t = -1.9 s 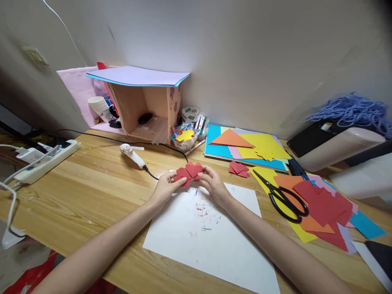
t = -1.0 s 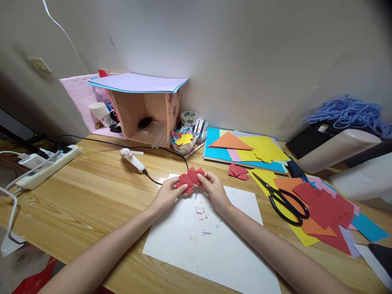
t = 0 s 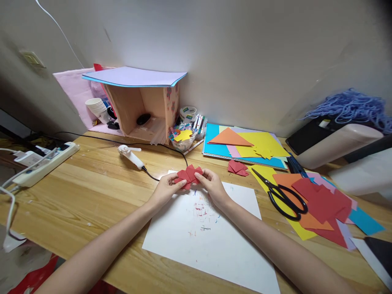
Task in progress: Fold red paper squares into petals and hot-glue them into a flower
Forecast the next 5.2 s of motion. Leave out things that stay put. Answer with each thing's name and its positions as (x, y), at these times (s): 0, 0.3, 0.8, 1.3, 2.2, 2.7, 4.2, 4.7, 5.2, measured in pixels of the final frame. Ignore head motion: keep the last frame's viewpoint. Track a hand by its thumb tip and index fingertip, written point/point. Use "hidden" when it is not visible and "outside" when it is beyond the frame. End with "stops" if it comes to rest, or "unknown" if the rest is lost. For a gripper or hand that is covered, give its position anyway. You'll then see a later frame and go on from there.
red paper flower: (188, 176) (188, 176) (187, 178) (188, 179) (180, 179) (129, 195) (130, 195) (127, 197) (127, 197)
white hot glue gun: (131, 156) (131, 156) (131, 156) (131, 156) (131, 156) (131, 156) (153, 169) (149, 175) (147, 181)
left hand: (189, 181)/(190, 177) (188, 180)/(189, 177) (187, 179)/(188, 178) (187, 179)/(188, 178) (177, 185)/(177, 184) (120, 206)/(129, 201) (128, 201)/(126, 205) (122, 202)/(127, 201) (123, 201)/(127, 201)
right hand: (197, 174)/(194, 175) (197, 174)/(195, 176) (195, 175)/(196, 180) (195, 175)/(196, 180) (195, 178)/(194, 175) (183, 186)/(179, 187) (153, 183)/(153, 182) (152, 185)/(156, 193) (150, 193)/(153, 201)

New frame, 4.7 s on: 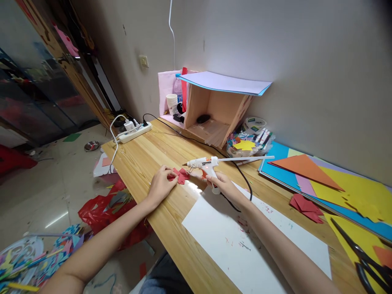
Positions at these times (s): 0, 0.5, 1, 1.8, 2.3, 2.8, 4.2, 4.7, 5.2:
red paper flower: (180, 176) (179, 175) (178, 176) (179, 176) (179, 175) (179, 175) (183, 175) (176, 169) (178, 175)
white hot glue gun: (205, 166) (201, 170) (200, 171) (201, 171) (203, 171) (203, 171) (209, 166) (213, 162) (214, 160)
left hand: (176, 177)/(178, 178) (176, 177)/(179, 178) (177, 177)/(178, 178) (177, 177)/(178, 178) (178, 177)/(179, 178) (179, 177)/(181, 177) (181, 176)/(179, 179) (178, 168)/(176, 168) (178, 175)/(175, 167)
right hand: (207, 175)/(206, 184) (203, 181)/(201, 189) (202, 181)/(206, 191) (203, 182)/(206, 191) (204, 179)/(199, 187) (206, 180)/(200, 188) (211, 173)/(205, 179) (213, 169)/(209, 177) (213, 168)/(211, 174)

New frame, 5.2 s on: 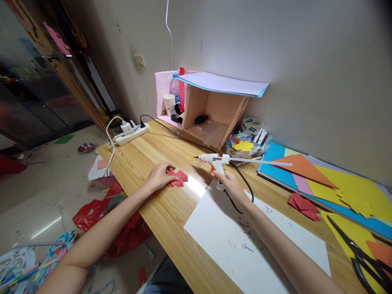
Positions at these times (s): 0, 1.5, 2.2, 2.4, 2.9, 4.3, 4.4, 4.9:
red paper flower: (178, 178) (244, 189) (247, 196) (245, 195) (246, 198) (239, 187) stops
white hot glue gun: (215, 163) (193, 150) stops
left hand: (178, 178)/(175, 170) (250, 186)/(245, 183) (253, 194)/(247, 193) (250, 191)/(245, 191) (251, 196)/(248, 195) (244, 184)/(239, 183) (244, 184)/(239, 183) (247, 187)/(242, 186)
right hand: (214, 170)/(211, 176) (259, 183)/(250, 189) (254, 196)/(250, 198) (258, 192)/(252, 196) (259, 193)/(253, 194) (265, 192)/(259, 193) stops

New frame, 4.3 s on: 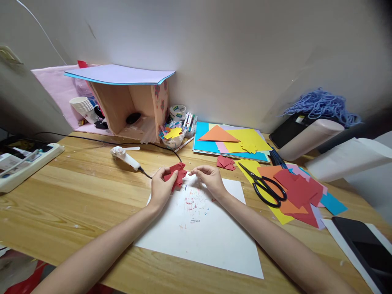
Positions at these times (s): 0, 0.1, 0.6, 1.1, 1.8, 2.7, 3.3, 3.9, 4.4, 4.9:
red paper flower: (176, 176) (176, 176) (178, 177) (177, 176) (178, 177) (182, 172) (186, 180) (185, 182) (183, 179) (182, 177)
left hand: (178, 172)/(177, 172) (178, 172)/(176, 172) (180, 173)/(179, 173) (180, 172)/(177, 173) (180, 171)/(179, 172) (179, 181)/(186, 175) (187, 180)/(184, 172) (187, 181)/(184, 180) (184, 175)/(182, 178) (182, 174)/(179, 175)
right hand: (194, 171)/(192, 173) (195, 169)/(191, 172) (194, 170)/(192, 173) (192, 173)/(193, 175) (187, 127)/(182, 128) (185, 168)/(184, 175) (192, 179)/(194, 183) (219, 162)/(218, 159) (223, 163)/(220, 157) (222, 163)/(219, 158)

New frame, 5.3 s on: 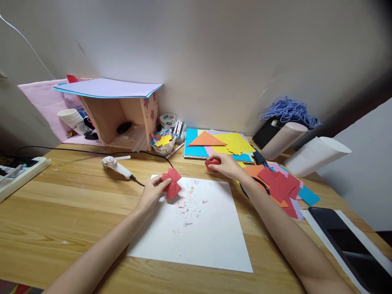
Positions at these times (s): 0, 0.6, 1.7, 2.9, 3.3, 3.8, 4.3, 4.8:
red paper flower: (172, 183) (177, 187) (179, 192) (180, 194) (179, 197) (178, 195) (177, 191) (176, 186)
folded red paper petal: (213, 163) (191, 182) (187, 185) (186, 187) (185, 189) (183, 186) (181, 185) (180, 185)
left hand: (171, 179)/(172, 177) (176, 183)/(178, 180) (178, 184)/(178, 183) (179, 186)/(179, 185) (181, 189)/(179, 187) (179, 187)/(179, 184) (178, 186)/(177, 185) (170, 195)/(175, 189)
right hand: (211, 166)/(208, 164) (188, 177)/(193, 180) (185, 178)/(187, 182) (185, 178)/(188, 182) (183, 181)/(186, 184) (181, 192)/(179, 187) (185, 182)/(183, 183) (191, 186)/(188, 187)

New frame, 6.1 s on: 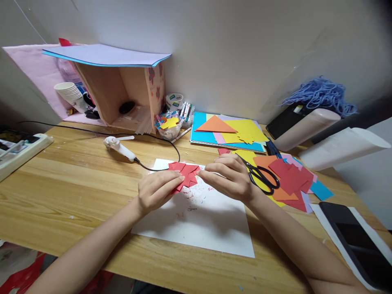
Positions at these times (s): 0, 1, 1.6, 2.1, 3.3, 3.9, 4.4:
red paper flower: (184, 176) (186, 178) (185, 177) (182, 177) (108, 184) stops
white hot glue gun: (120, 148) (120, 148) (120, 148) (120, 148) (107, 153) (117, 156) (111, 169)
left hand: (180, 186)/(185, 181) (182, 188)/(186, 183) (185, 171)/(183, 172) (181, 174)/(179, 174) (113, 192)/(110, 195) (110, 190)/(111, 193) (108, 189)/(111, 193)
right hand: (204, 174)/(201, 179) (202, 174)/(198, 179) (191, 172)/(191, 173) (192, 166)/(188, 170) (121, 162)/(124, 154) (136, 166)/(135, 164) (137, 174)/(138, 179)

